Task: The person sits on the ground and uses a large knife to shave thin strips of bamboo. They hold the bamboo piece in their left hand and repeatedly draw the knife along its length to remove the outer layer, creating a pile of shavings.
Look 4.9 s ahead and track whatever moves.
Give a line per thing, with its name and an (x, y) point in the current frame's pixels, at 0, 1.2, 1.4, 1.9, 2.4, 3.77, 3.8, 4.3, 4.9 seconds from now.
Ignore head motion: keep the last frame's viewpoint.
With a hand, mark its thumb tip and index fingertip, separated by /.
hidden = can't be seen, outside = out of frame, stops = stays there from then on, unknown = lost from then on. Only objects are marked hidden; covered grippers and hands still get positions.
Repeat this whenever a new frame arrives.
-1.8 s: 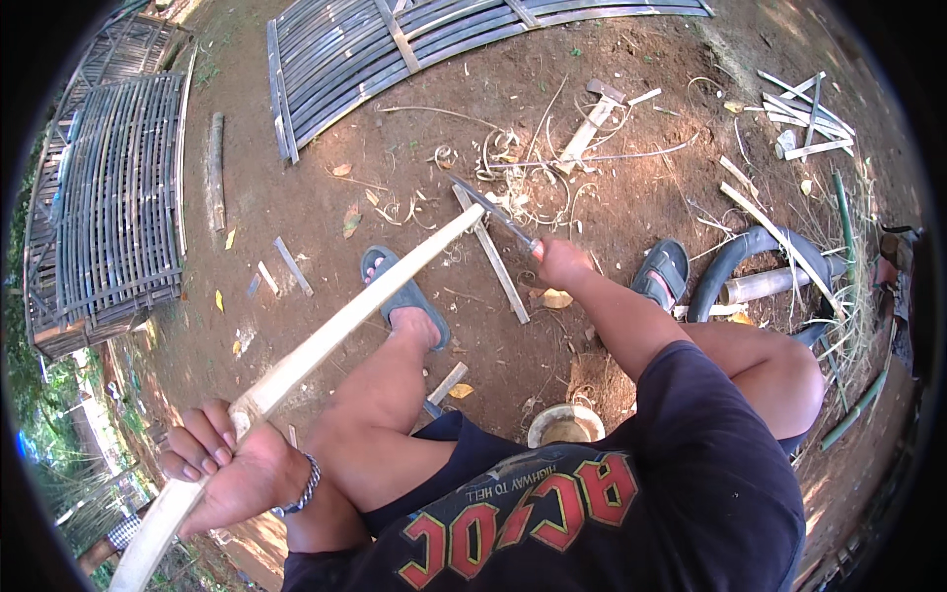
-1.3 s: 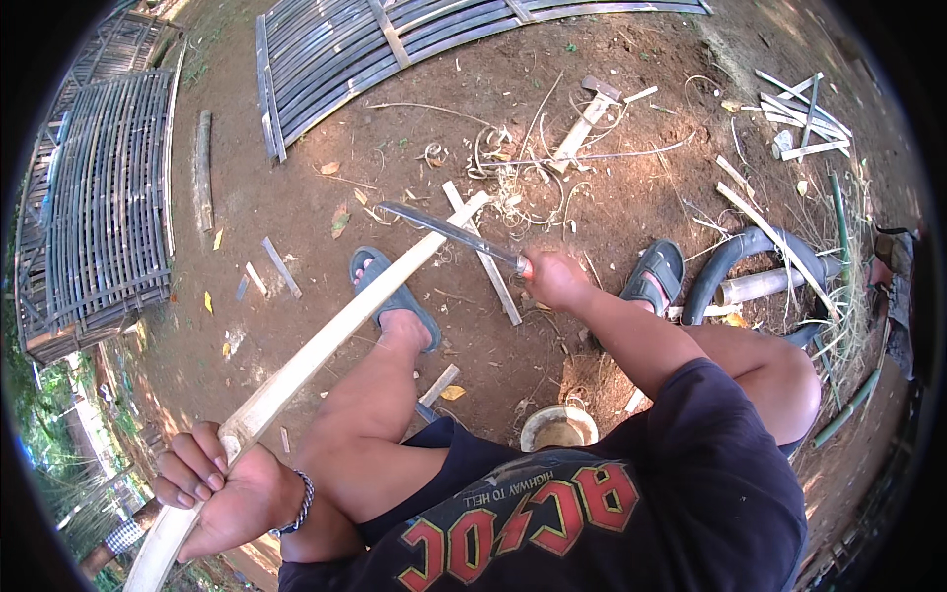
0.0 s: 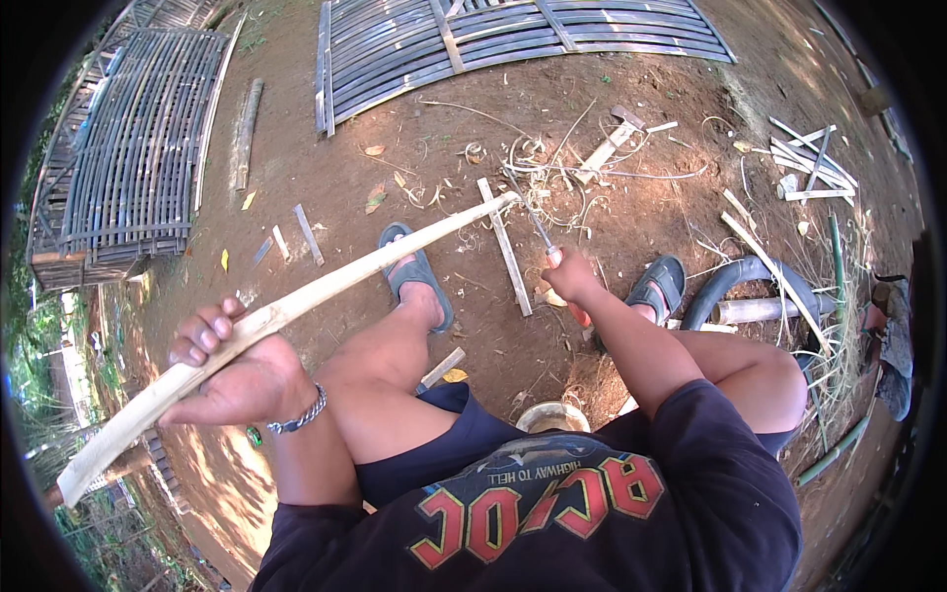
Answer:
long bamboo strip: (308, 297) (303, 332) (319, 324) (318, 332) (306, 339) (323, 333) (327, 333) (329, 327) (337, 308)
large knife with orange handle: (537, 225) (492, 246) (431, 250) (360, 274) (397, 277) (402, 260) (394, 261) (465, 238) (429, 247)
left hand: (164, 441)/(194, 358) (186, 483)/(216, 379) (189, 494)/(220, 383) (191, 498)/(225, 388) (190, 484)/(220, 386) (196, 495)/(224, 390) (198, 498)/(227, 393) (197, 505)/(224, 387) (184, 493)/(213, 386)
right hand: (544, 272)/(557, 258) (524, 319)/(530, 296) (492, 330)/(495, 303) (453, 342)/(448, 307) (478, 334)/(478, 309) (480, 334)/(485, 306) (480, 333)/(486, 305) (509, 311)/(515, 289) (496, 307)/(497, 284)

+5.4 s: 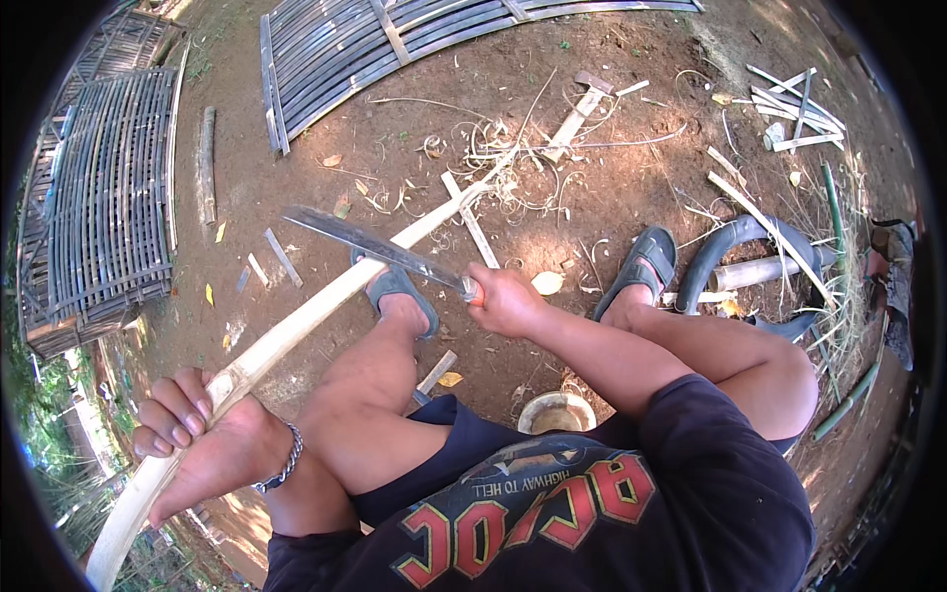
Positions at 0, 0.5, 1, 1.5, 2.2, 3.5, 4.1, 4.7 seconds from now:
long bamboo strip: (284, 337) (293, 314) (301, 304) (296, 317) (301, 313) (258, 367) (279, 381) (287, 340)
large knife with orange handle: (392, 253) (475, 215) (492, 206) (475, 221) (479, 208) (412, 236) (339, 285) (364, 265)
left hand: (160, 540)/(167, 446) (142, 517)/(158, 434) (140, 514)/(158, 435) (145, 516)/(161, 439) (151, 531)/(167, 451) (162, 509)/(174, 443) (186, 539)/(195, 465) (168, 538)/(175, 455)
right hand: (483, 298)/(481, 274) (511, 267)/(513, 253) (519, 259)/(521, 245) (517, 269)/(520, 256) (509, 263)/(511, 245) (470, 314)/(472, 282) (441, 339)/(439, 308) (462, 319)/(458, 289)

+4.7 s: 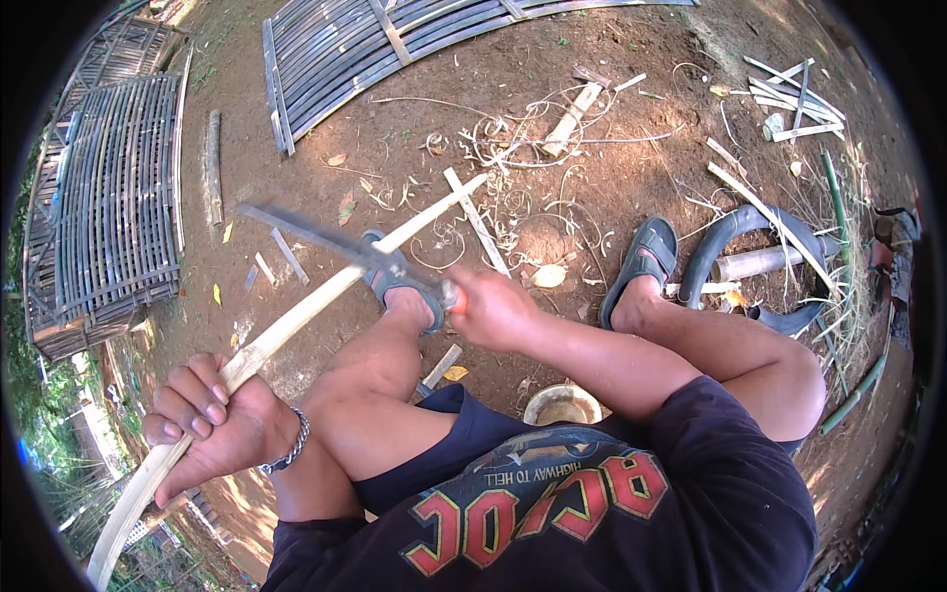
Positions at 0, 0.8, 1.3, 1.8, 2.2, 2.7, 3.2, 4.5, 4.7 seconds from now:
long bamboo strip: (290, 323) (281, 326) (287, 316) (298, 305) (291, 304) (290, 306) (273, 301) (253, 341) (252, 333)
large knife with orange handle: (367, 258) (405, 251) (448, 228) (467, 223) (474, 206) (502, 206) (522, 198) (364, 249) (435, 216)
left hand: (167, 515)/(178, 433) (162, 504)/(174, 426) (156, 503)/(171, 425) (151, 502)/(167, 425) (142, 485)/(158, 417) (144, 478)/(161, 411) (144, 447)/(164, 393) (154, 464)/(173, 402) (149, 462)/(170, 399)
right hand: (463, 309)/(459, 279) (485, 296)/(484, 275) (511, 283)/(513, 268) (526, 268)/(528, 254) (526, 245)/(528, 233) (545, 251)/(547, 236) (542, 246)/(549, 240) (449, 295)/(446, 269) (487, 275)/(489, 255)

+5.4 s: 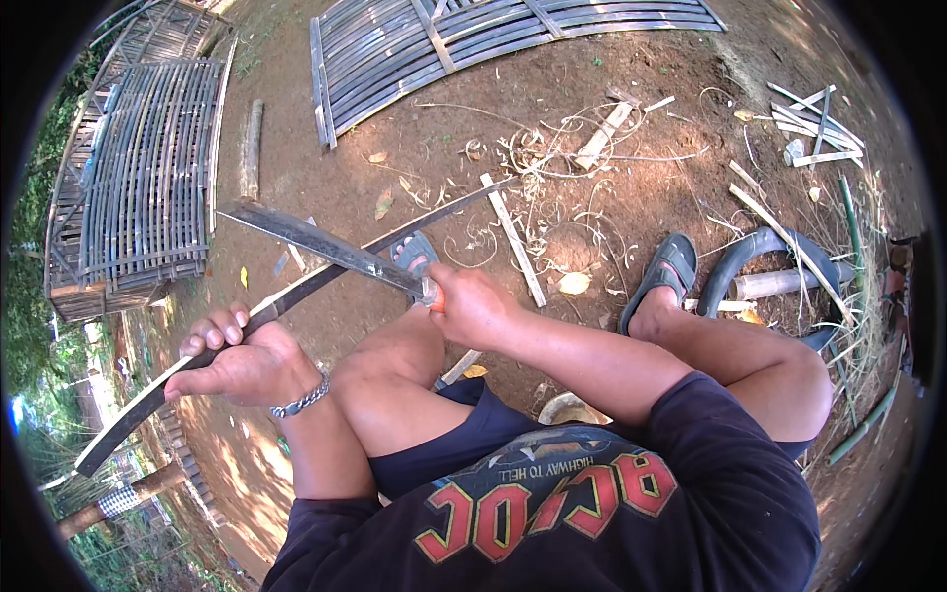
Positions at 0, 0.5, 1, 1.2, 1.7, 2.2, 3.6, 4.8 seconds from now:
long bamboo strip: (302, 290) (305, 288) (312, 281) (313, 277) (308, 282) (310, 278) (320, 270) (298, 297)
large knife with orange handle: (343, 255) (388, 252) (402, 234) (379, 241) (435, 231) (469, 218) (538, 205) (484, 217)
left hand: (166, 407)/(199, 346) (165, 405)/(195, 347) (160, 407)/(192, 345) (159, 406)/(192, 346) (159, 402)/(191, 346) (158, 397)/(191, 342) (148, 387)/(183, 343) (176, 427)/(202, 346)
right hand: (442, 306)/(437, 280) (475, 299)/(474, 277) (479, 291)/(480, 268) (461, 295)/(459, 271) (503, 278)/(506, 262) (521, 273)/(522, 258) (562, 247)/(564, 238) (519, 284)/(526, 263)

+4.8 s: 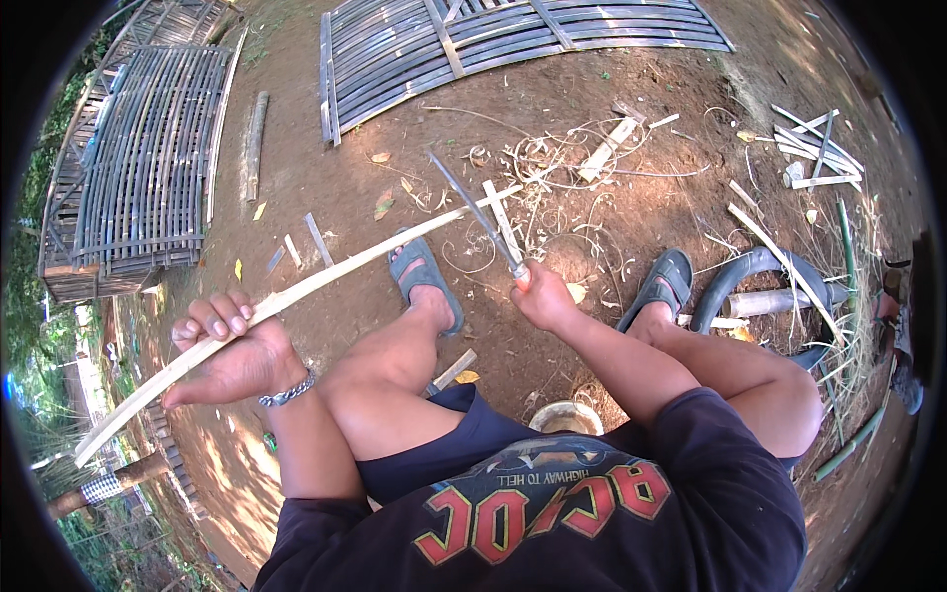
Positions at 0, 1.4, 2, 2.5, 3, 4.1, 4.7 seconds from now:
long bamboo strip: (299, 290) (315, 275) (246, 214) (271, 97) (622, 68) (537, 249) (540, 237)
large knife with orange handle: (485, 223) (543, 225) (489, 158) (487, 181) (613, 169) (535, 257) (489, 281)
left hand: (166, 415)/(198, 334) (152, 381)/(198, 330) (31, 284)/(75, 256) unknown
right hand: (516, 291)/(524, 271) (556, 281)/(563, 272) (498, 244)/(520, 211) (482, 290)/(504, 265) (553, 236)/(552, 233) (585, 333)/(595, 308) (569, 335)/(570, 318)

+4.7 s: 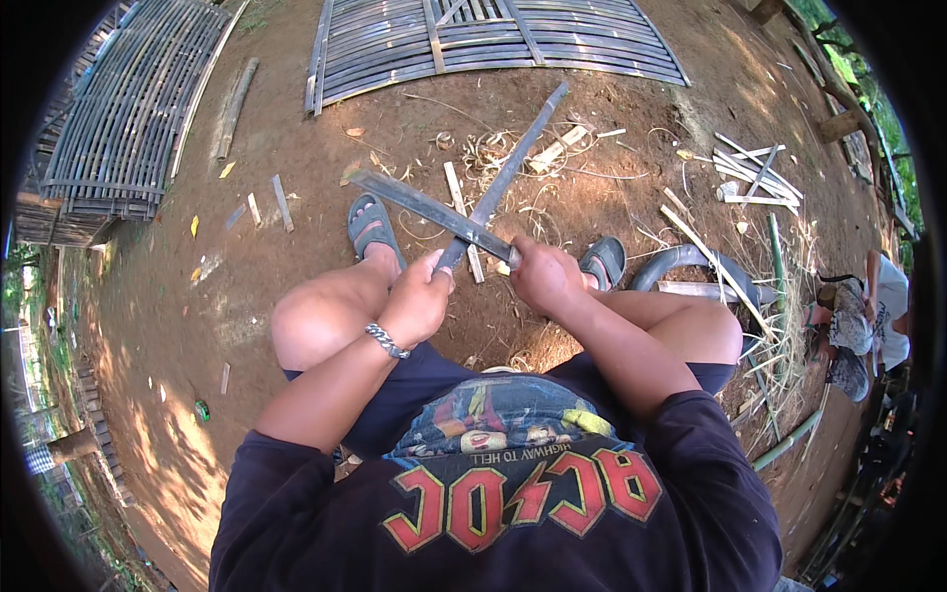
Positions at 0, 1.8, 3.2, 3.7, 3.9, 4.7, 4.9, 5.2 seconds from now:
long bamboo strip: (500, 185) (472, 172) (359, 143) (352, 151) (346, 158) (341, 168) (340, 172) (335, 174)
large knife with orange handle: (451, 221) (555, 159) (473, 158) (473, 158) (446, 159) (500, 168) (527, 176) (519, 179)
left hand: (446, 273)/(454, 271) (397, 233)/(415, 215) (102, 181)/(148, 154) (100, 192)/(145, 166) (99, 202)/(141, 175) (86, 195)/(119, 184) (83, 195)/(118, 180) (80, 204)/(117, 186)
right hand: (517, 272)/(517, 259) (553, 227)/(563, 218) (503, 213)/(504, 206) (507, 217)/(511, 200) (498, 212)/(500, 204) (531, 208)/(529, 202) (543, 210)/(543, 210) (538, 217)/(541, 218)

